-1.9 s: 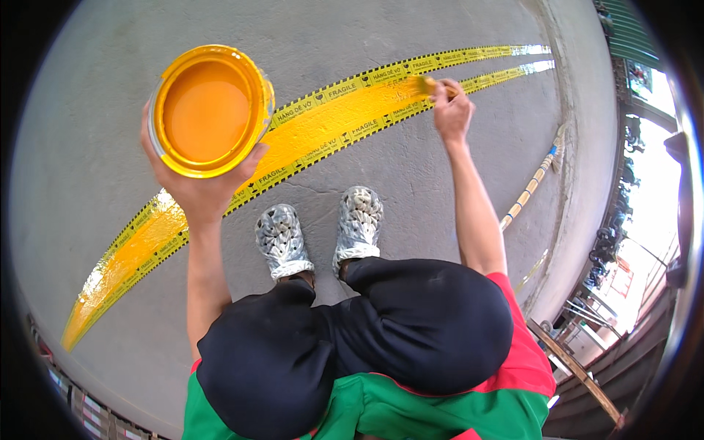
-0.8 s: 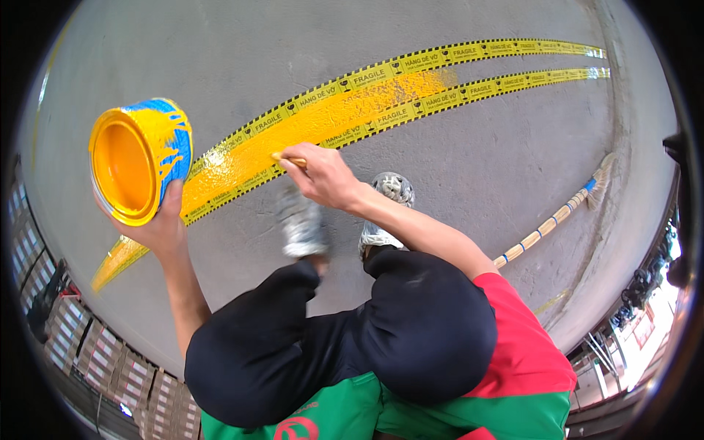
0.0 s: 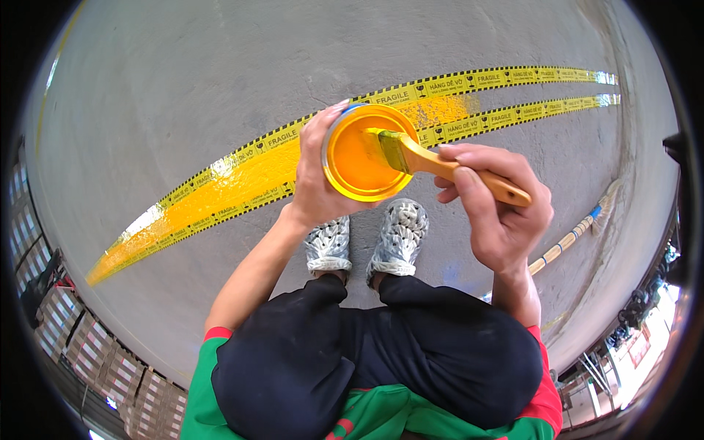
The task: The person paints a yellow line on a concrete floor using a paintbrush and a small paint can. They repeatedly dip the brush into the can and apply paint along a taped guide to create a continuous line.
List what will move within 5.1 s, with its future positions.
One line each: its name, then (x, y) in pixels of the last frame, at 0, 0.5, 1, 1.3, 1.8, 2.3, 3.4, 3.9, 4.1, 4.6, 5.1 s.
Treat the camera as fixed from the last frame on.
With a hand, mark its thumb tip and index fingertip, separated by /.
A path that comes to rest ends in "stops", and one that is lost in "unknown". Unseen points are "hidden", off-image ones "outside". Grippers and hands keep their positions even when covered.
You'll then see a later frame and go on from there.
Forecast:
open yellow paint can: (370, 152) (375, 156) (364, 140) (366, 142) (368, 142) (362, 141) (265, 132) (253, 134) (248, 133) (243, 132) (224, 137)
wooden-handled paintbrush: (442, 165) (428, 159) (464, 167) (471, 174) (477, 185) (421, 148) (360, 152) (474, 119) (330, 158) (500, 119) (350, 147)
left hand: (385, 188)/(340, 109) (389, 191)/(350, 116) (381, 175)/(328, 101) (384, 177)/(333, 101) (381, 179)/(334, 104) (382, 173)/(332, 103) (308, 159)/(222, 117) (299, 159)/(213, 121) (294, 157)/(204, 121) (289, 156)/(197, 119) (266, 154)/(179, 126)
right hand: (462, 175)/(465, 153) (443, 161)/(441, 142) (540, 203)/(531, 178) (557, 219)/(549, 192) (558, 217)/(557, 184) (483, 143)/(456, 140) (366, 165)/(363, 151) (469, 131)/(472, 120) (340, 167)/(338, 153) (491, 124)/(493, 116) (359, 151)/(359, 143)

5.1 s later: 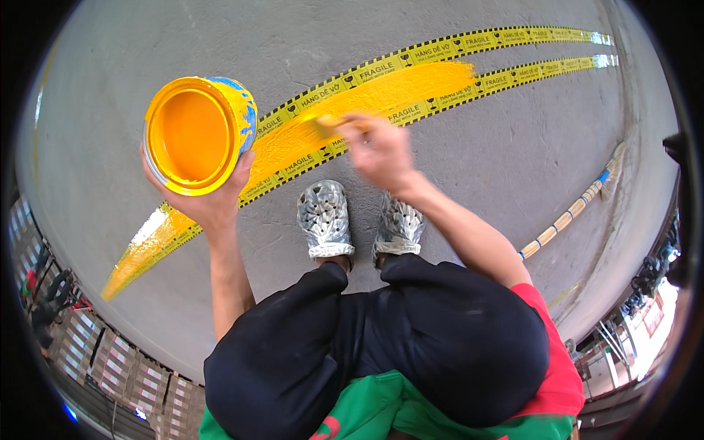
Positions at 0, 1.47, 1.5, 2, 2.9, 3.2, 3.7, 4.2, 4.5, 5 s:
open yellow paint can: (199, 135) (167, 148) (166, 151) (176, 136) outside outside (492, 20) (508, 48) (531, 58) (532, 57)
wooden-handled paintbrush: (336, 126) (261, 161) (252, 167) (425, 96) (551, 58) (521, 58) (586, 61) (606, 60) (590, 69) (579, 64)
left hand: (245, 145)/(153, 133) (219, 153)/(121, 154) (217, 155)/(120, 157) (232, 149)/(132, 142) (309, 28)/outside (434, 33)/outside (511, 69)/outside (518, 87)/(495, 6) (528, 94)/(525, 19) (527, 90)/(527, 16)
right hand: (345, 130)/(344, 121) (256, 186)/(260, 181) (249, 188)/(253, 182) (436, 97)/(439, 93) (554, 60)/(555, 58) (520, 69)/(520, 66) (581, 61)/(580, 58) (629, 80)/(629, 72) (602, 77)/(602, 68) (598, 70)/(594, 62)

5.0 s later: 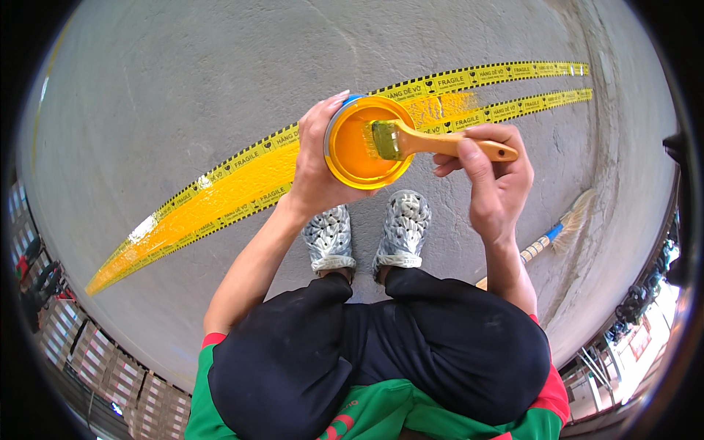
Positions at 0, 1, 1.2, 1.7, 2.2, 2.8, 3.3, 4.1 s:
open yellow paint can: (370, 142) (326, 137) (302, 133) (289, 139) (288, 139) (284, 139) (278, 140) (271, 137)
wooden-handled paintbrush: (431, 143) (492, 116) (428, 120) (494, 117) (439, 122) (478, 110) (525, 111) (454, 122)
left hand: (380, 174)/(344, 100) (355, 169)/(295, 106) (343, 169)/(262, 108) (335, 175)/(245, 117) (331, 174)/(241, 116) (329, 174)/(236, 115) (319, 169)/(232, 116) (319, 168)/(226, 120)
right hand: (467, 145)/(467, 132) (498, 121)/(500, 117) (431, 134)/(432, 128) (487, 121)/(491, 117) (453, 122)/(456, 118) (497, 110)/(498, 107) (522, 111)/(525, 107) (444, 133)/(444, 125)

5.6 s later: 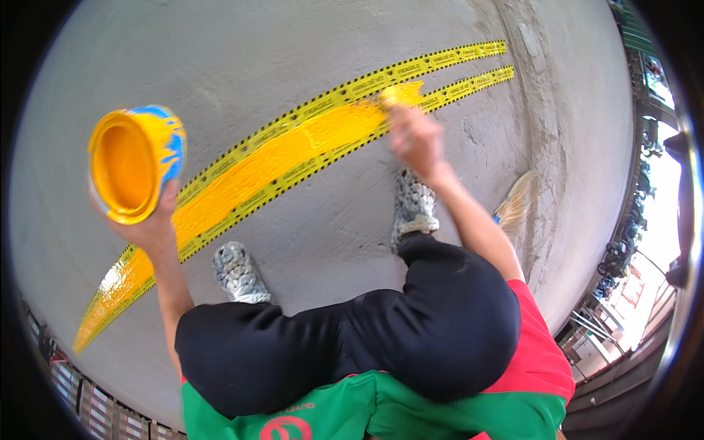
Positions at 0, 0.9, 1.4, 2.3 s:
open yellow paint can: (136, 164) (256, 86) (290, 104) (287, 107)
wooden-handled paintbrush: (393, 104) (370, 114) (376, 122) (395, 101)
left hand: (168, 174)/(99, 165) (305, 114)/(195, 74) (342, 134)/(226, 90) (341, 139)/(221, 96)
right hand: (398, 115)/(395, 105) (377, 119)/(373, 115) (386, 125)/(384, 113) (407, 111)/(404, 101)

